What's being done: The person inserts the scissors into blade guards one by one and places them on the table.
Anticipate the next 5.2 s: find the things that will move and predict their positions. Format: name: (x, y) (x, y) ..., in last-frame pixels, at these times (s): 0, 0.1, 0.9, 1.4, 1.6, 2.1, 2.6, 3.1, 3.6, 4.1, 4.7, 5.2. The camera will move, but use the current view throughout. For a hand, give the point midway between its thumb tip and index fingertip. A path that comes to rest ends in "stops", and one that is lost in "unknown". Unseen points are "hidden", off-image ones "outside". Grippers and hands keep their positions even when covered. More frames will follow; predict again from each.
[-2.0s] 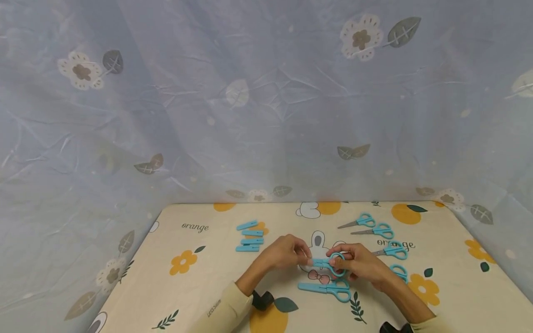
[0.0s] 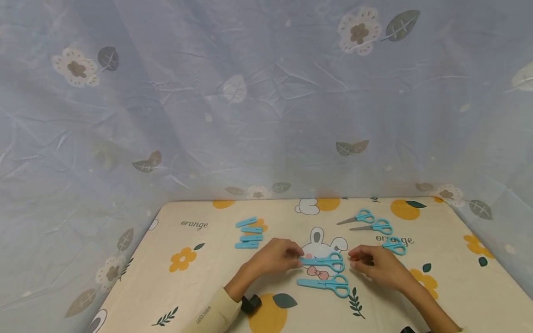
left hand: (302, 260) (300, 260) (278, 257) (262, 249) (257, 247) (246, 243) (242, 244) (247, 248) (245, 250) (247, 251) (250, 250) (252, 250)
right hand: (347, 260) (349, 261) (376, 261) (384, 262) (386, 262) (385, 264) (385, 265) (385, 267) (384, 268) (385, 268) (385, 266) (384, 264)

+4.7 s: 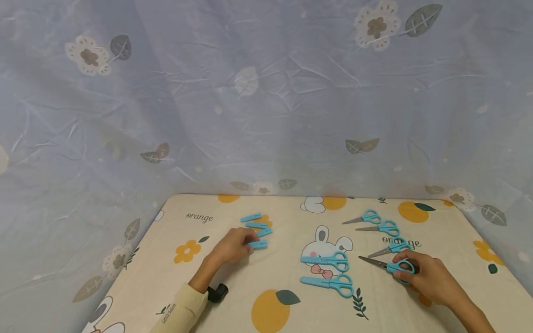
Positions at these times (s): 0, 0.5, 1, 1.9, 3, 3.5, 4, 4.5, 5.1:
light blue scissors: (391, 266) (391, 269) (391, 267) (380, 260) (365, 255) (358, 252) (353, 249) (348, 246) (348, 246)
light blue blade guard: (256, 245) (258, 245) (261, 241) (271, 238) (286, 241) (293, 239) (300, 241) (305, 242) (305, 243)
left hand: (254, 246) (256, 245) (257, 240) (267, 237) (281, 239) (287, 238) (294, 240) (299, 241) (299, 241)
right hand: (390, 268) (390, 266) (392, 264) (379, 255) (364, 248) (356, 245) (352, 243) (347, 241) (346, 242)

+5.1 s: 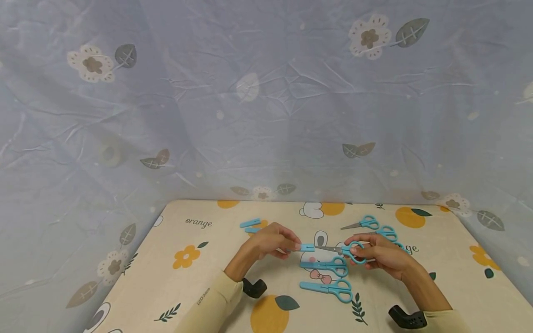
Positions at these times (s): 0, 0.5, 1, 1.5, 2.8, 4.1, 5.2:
light blue scissors: (346, 251) (346, 251) (346, 251) (345, 251) (339, 251) (336, 251) (334, 252)
light blue blade guard: (305, 248) (305, 248) (305, 248) (308, 248) (312, 249) (316, 250) (318, 252)
left hand: (299, 246) (299, 246) (299, 246) (302, 246) (306, 246) (310, 248) (312, 250)
right hand: (345, 246) (345, 246) (345, 246) (344, 245) (337, 244) (335, 247) (332, 247)

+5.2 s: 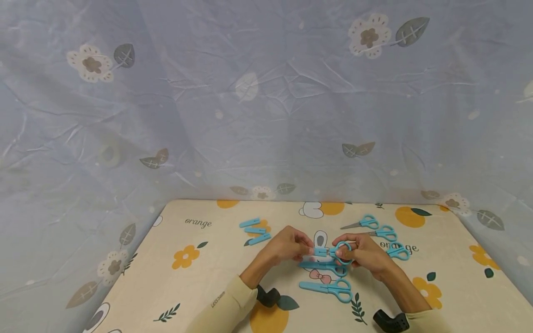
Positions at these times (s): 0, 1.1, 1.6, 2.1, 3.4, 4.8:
left hand: (312, 250) (314, 252) (316, 251) (316, 244) (307, 244) (300, 239)
right hand: (332, 247) (330, 247) (329, 248) (331, 241) (335, 240) (359, 243)

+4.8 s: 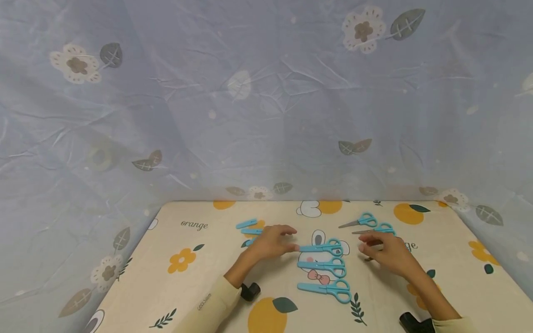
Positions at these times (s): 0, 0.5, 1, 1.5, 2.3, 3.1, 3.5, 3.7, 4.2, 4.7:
light blue blade guard: (249, 242) (249, 242) (249, 242) (249, 242) (257, 239) (258, 239) (258, 239) (259, 239) (261, 244) (264, 242)
left hand: (297, 239) (281, 233) (260, 227) (253, 231) (256, 237) (255, 239) (256, 240) (256, 241) (258, 244) (261, 243)
right hand: (357, 242) (378, 239) (386, 239) (387, 237) (388, 242) (386, 245) (387, 249) (388, 250) (387, 251) (386, 247)

